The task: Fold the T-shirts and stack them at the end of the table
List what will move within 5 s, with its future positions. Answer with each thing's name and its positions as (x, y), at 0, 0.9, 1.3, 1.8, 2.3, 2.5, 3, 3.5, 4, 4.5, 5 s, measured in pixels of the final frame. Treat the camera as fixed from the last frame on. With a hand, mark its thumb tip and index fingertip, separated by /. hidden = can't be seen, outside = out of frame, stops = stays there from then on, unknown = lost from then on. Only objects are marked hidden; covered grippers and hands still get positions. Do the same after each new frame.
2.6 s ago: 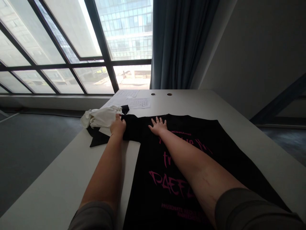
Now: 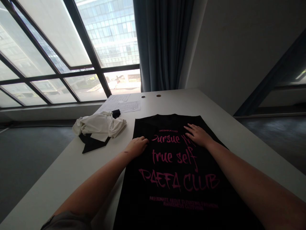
left hand: (147, 145)/(149, 144) (156, 135)/(155, 128) (152, 144)/(149, 135) (151, 143)/(149, 134) (145, 171)/(144, 155) (137, 189)/(138, 171) (125, 207)/(128, 186) outside/(135, 219) outside outside (132, 175)/(133, 165)

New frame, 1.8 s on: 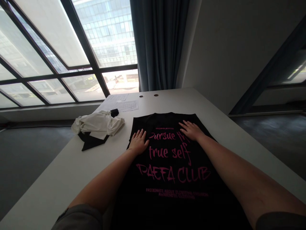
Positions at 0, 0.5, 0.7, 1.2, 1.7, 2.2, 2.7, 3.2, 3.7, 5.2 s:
left hand: (148, 140)/(146, 132) (142, 166)/(141, 151) (134, 183)/(135, 166) (123, 199)/(126, 180) outside/(132, 208) outside outside (130, 169)/(130, 160) (141, 151)/(137, 141) (142, 150)/(138, 141)
right hand: (181, 129)/(179, 123) (193, 146)/(190, 138) (207, 169)/(202, 154) (214, 176)/(208, 161) (196, 194)/(188, 175) (187, 224)/(173, 198) outside/(151, 215) outside (148, 137)/(149, 131) (194, 133)/(194, 126)

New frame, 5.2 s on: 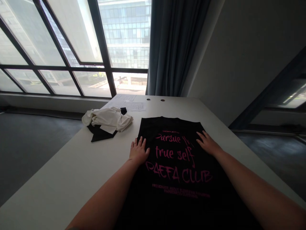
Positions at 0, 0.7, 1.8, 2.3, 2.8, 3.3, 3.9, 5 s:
black T-shirt with pink lettering: (177, 167) (176, 171) (176, 173) (178, 177) (180, 177) (179, 176) (180, 177) (174, 175)
left hand: (149, 148)/(145, 139) (140, 171)/(142, 159) (118, 208)/(121, 195) (125, 208)/(125, 190) (124, 211)/(127, 201) outside/(131, 226) outside (122, 226)/(124, 207)
right hand: (198, 140)/(198, 133) (207, 145)/(205, 142) (208, 146)/(206, 142) (208, 147)/(206, 143) (208, 147)/(206, 142) (208, 146)/(206, 142) (208, 146)/(206, 142) (143, 131)/(145, 128)

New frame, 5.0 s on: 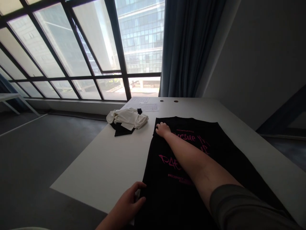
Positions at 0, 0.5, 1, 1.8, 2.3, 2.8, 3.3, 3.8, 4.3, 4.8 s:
black T-shirt with pink lettering: (189, 169) (184, 167) (197, 169) (205, 170) (198, 163) (196, 160) (197, 161) (198, 160) (187, 160) (189, 160)
left hand: (145, 199)/(145, 187) (144, 202)/(145, 200) (154, 210)/(151, 206) (190, 211)/(192, 190) (178, 198)/(183, 178) (184, 189)/(187, 178) outside outside outside/(215, 223) (204, 227)/(203, 220)
right hand: (158, 129)/(160, 126) (154, 127)/(154, 124) (165, 121)/(164, 122) (181, 132)/(182, 128) (177, 127)/(178, 123) (184, 122)/(184, 119) (220, 131)/(213, 130) (213, 126)/(209, 125) (184, 127)/(184, 122) (194, 141)/(190, 137)

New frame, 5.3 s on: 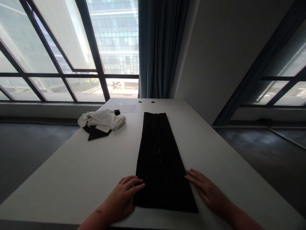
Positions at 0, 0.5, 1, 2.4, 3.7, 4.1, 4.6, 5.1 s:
black T-shirt with pink lettering: (159, 153) (160, 154) (160, 156) (159, 157) (159, 168) (158, 169) (159, 165) (161, 178)
left hand: (129, 201)/(147, 187) (132, 191)/(144, 181) (129, 197)/(145, 192) (136, 166)/(135, 166) (138, 162)/(136, 163) (146, 135)/(146, 131) (145, 133)/(146, 125) (137, 155)/(143, 148)
right hand: (194, 189)/(183, 178) (187, 191)/(178, 177) (195, 203)/(179, 193) (185, 169)/(184, 162) (182, 168)/(180, 166) (168, 136)/(167, 133) (170, 132)/(167, 128) (180, 153)/(174, 147)

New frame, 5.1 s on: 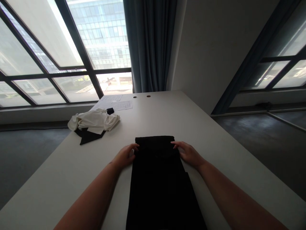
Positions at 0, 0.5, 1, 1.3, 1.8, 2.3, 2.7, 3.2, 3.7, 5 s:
black T-shirt with pink lettering: (159, 179) (158, 178) (159, 177) (158, 177) (159, 180) (159, 179) (159, 179) (160, 180) (159, 160) (158, 165)
left hand: (133, 156)/(139, 149) (145, 148)/(148, 146) (144, 151)/(144, 141) (142, 149)/(140, 139) (129, 182)/(136, 177) (128, 221)/(138, 204) (124, 202)/(141, 194) (124, 207)/(139, 202) (135, 150)/(135, 151) (138, 150)/(140, 144)
right hand: (178, 151)/(172, 144) (171, 147)/(166, 141) (168, 150)/(166, 139) (169, 148)/(168, 138) (186, 180)/(179, 176) outside/(183, 204) (201, 203)/(184, 196) (202, 210)/(190, 205) (179, 149)/(179, 147) (171, 148)/(170, 148)

